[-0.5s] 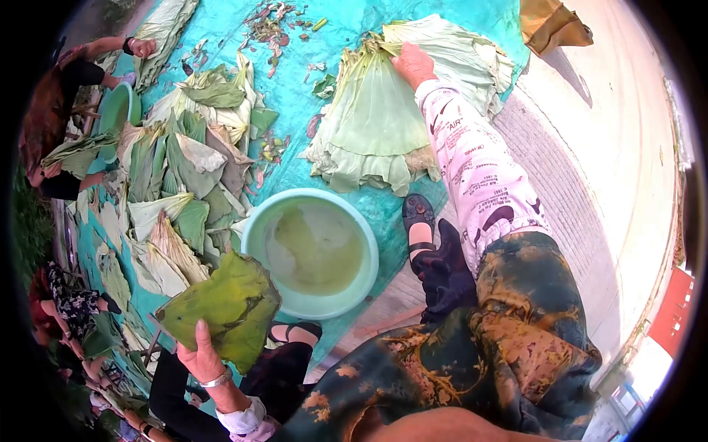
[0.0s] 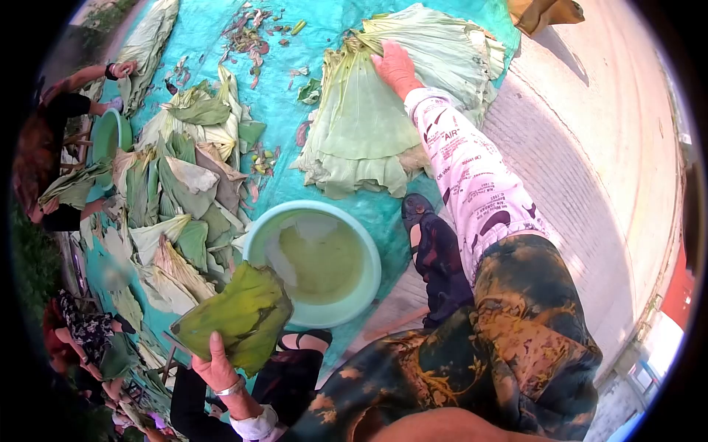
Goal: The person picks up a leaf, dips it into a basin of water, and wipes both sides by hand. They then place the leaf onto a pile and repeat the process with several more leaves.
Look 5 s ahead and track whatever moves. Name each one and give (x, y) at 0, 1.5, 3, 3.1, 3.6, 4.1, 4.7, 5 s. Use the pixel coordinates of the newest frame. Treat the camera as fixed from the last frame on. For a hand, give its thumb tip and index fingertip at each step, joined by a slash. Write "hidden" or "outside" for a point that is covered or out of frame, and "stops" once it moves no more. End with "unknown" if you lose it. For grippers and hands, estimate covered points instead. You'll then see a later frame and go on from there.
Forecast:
folded lotus leaf with dark streak: (236, 317) (285, 256) (274, 270) (268, 269) (266, 308) (277, 225) (342, 137) (353, 135)
left hand: (217, 330)/(210, 320) (242, 347)/(233, 335) (273, 348)/(248, 330) (287, 348)/(243, 322) (250, 339)/(242, 328) (213, 293)/(197, 273) (236, 348)/(225, 334) (201, 386)/(193, 376)
right hand: (375, 55)/(384, 43) (332, 273)/(317, 276) (260, 324)/(247, 308) (260, 341)/(240, 312) (273, 287)/(251, 275) (299, 196)/(298, 189) (377, 106)/(382, 103) (387, 112)/(393, 106)

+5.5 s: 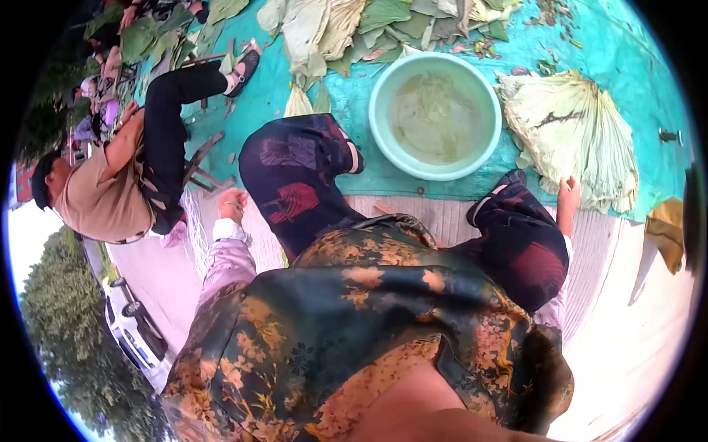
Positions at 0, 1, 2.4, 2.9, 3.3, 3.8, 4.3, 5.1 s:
green lotus leaf with brown patch: (298, 104) (295, 124) (415, 55) (425, 52) (432, 59) (391, 95) (390, 76) (405, 50)
left hand: (237, 188)/(239, 187) (340, 138)/(319, 121) (387, 55)/(386, 45) (367, 57)/(370, 44) (350, 71)/(355, 57) (392, 59)/(400, 43) (360, 37)/(361, 22) (370, 36)/(361, 25)
right hand: (564, 178)/(572, 175) (480, 103)/(482, 89) (460, 22)/(461, 15) (476, 29)/(476, 22) (489, 35)/(489, 25) (418, 102)/(417, 82) (436, 99)/(433, 79) (485, 71)/(491, 63)

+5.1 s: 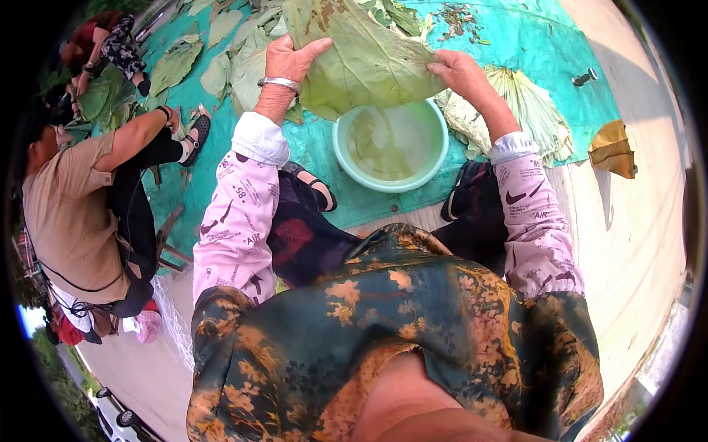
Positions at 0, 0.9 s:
green lotus leaf with brown patch: (360, 61) (378, 140)
left hand: (333, 43)/(321, 39) (378, 166)/(387, 159)
right hand: (431, 67)/(433, 61) (414, 158)/(418, 165)

